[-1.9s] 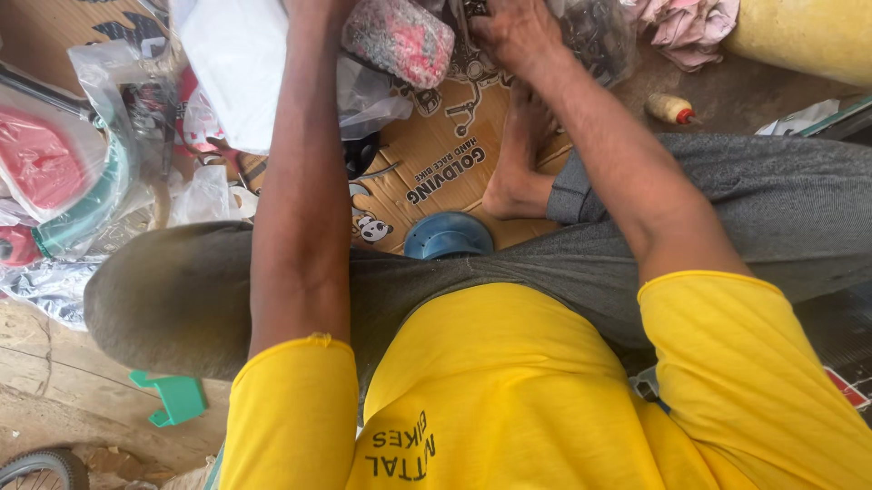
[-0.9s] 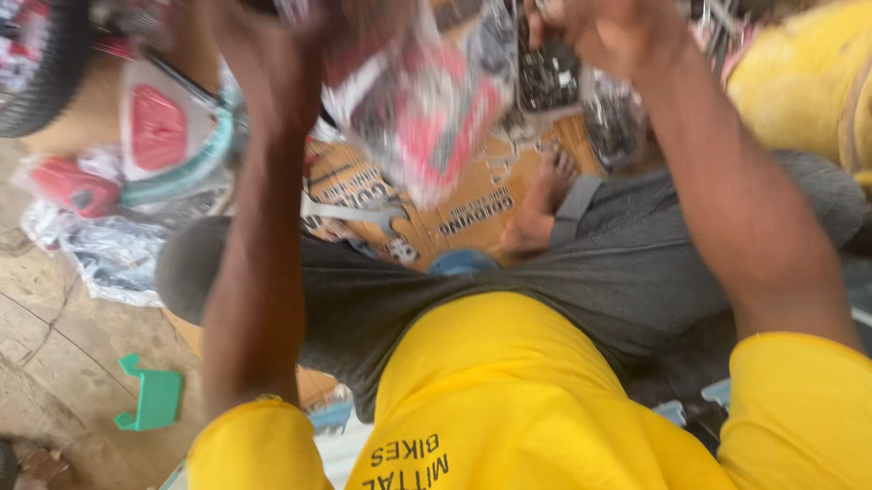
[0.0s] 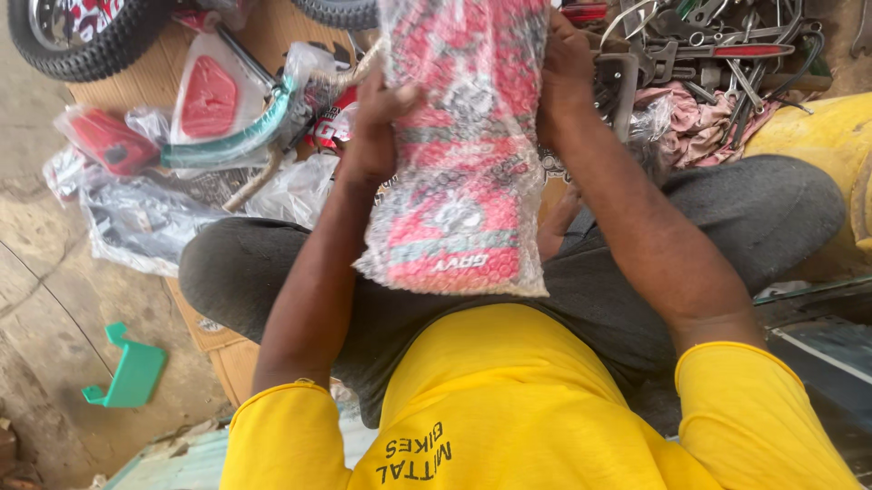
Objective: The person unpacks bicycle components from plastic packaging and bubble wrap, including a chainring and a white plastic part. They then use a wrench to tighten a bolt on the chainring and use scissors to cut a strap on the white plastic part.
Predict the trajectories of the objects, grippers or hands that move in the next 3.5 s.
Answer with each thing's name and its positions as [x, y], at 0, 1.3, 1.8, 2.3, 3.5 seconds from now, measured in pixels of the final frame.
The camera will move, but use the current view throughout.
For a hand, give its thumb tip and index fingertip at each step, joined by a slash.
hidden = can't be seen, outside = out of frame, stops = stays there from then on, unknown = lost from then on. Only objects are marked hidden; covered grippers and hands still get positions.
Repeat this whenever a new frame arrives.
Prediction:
bubble-wrapped red carrier seat with black frame: [461, 143] [442, 67] [428, 44] [431, 47] [416, 35]
left hand: [409, 94]/[414, 32] [342, 26]/[362, 18] [323, 13]/outside [346, 11]/[385, 1] [337, 13]/outside
right hand: [534, 11]/[522, 27] outside/[532, 1] [475, 60]/[476, 48] [478, 38]/[506, 53] [458, 26]/[487, 33]

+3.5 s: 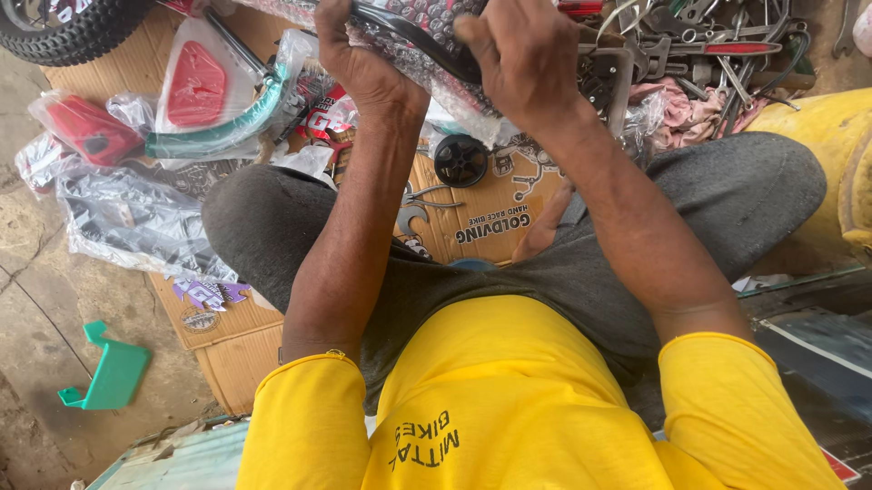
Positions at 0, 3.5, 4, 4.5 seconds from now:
bubble-wrapped red carrier seat with black frame: [422, 34] hidden hidden [376, 19]
small steel wrench: hidden hidden [417, 53] [423, 27]
right hand: [466, 26]/[494, 34] [444, 27]/[443, 38] [432, 62]/[421, 43] [450, 16]/[444, 19]

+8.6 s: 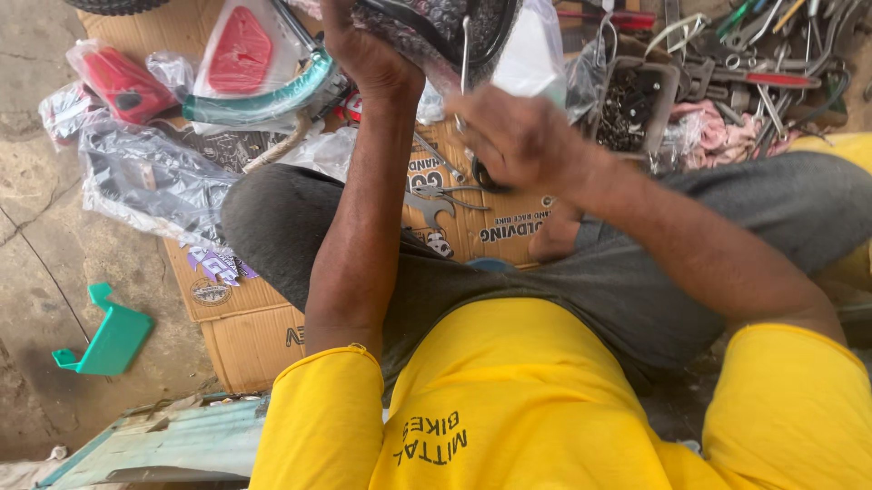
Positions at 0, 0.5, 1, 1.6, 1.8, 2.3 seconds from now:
bubble-wrapped red carrier seat with black frame: hidden [426, 18] [441, 28] [434, 29] [433, 30] [439, 26]
small steel wrench: [465, 68] [495, 49] [503, 32] [497, 52] [495, 59] [472, 118]
right hand: [458, 127]/[461, 101] [514, 76]/[527, 57] outside/[554, 5] [503, 20]/[512, 31] [532, 31]/[531, 55] [478, 142]/[482, 152]

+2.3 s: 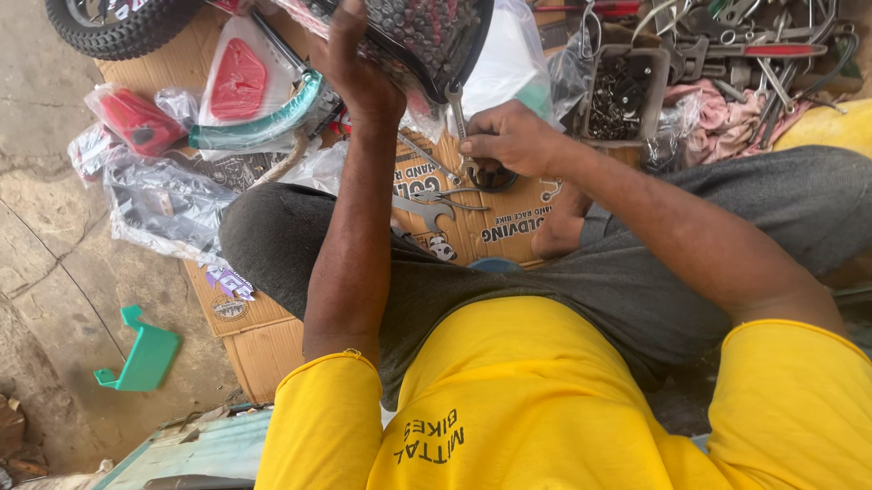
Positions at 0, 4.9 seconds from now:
bubble-wrapped red carrier seat with black frame: [416, 34] [580, 39]
small steel wrench: [459, 120] [432, 165]
left hand: [352, 15]/outside [356, 115]/[352, 118]
right hand: [467, 143]/[473, 152] [407, 73]/[422, 81]

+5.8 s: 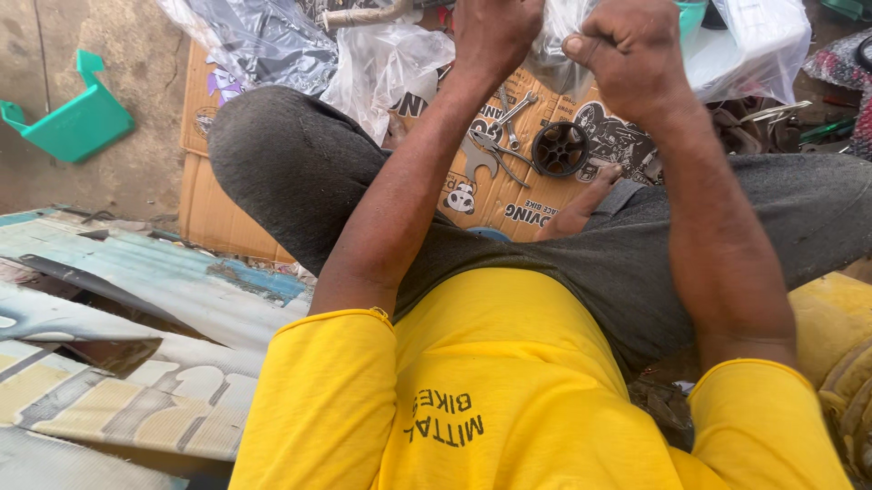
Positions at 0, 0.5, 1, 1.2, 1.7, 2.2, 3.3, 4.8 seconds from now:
clear plastic bag of small parts: [559, 48] [563, 9] [535, 59] [531, 44] [539, 43] [549, 31] [563, 44] outside
right hand: [565, 34]/[585, 56] [599, 21]/outside [543, 33]/[557, 41] [534, 40]/[549, 57] [559, 18]/[561, 36] [557, 11]/[567, 5] outside outside

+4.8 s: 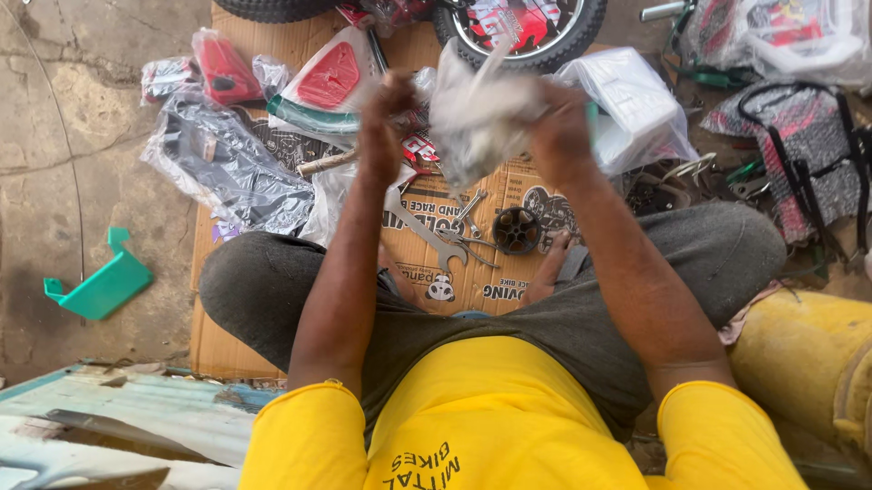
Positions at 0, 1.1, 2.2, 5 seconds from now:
clear plastic bag of small parts: [474, 120] [466, 164] [483, 117] [475, 103]
left hand: [388, 80]/[410, 68] [450, 141]/[456, 168] [446, 100]/[435, 111] [385, 209]/[381, 205]
right hand: [505, 111]/[501, 98] [495, 150]/[481, 161] [522, 106]/[518, 108] [599, 112]/[603, 89]

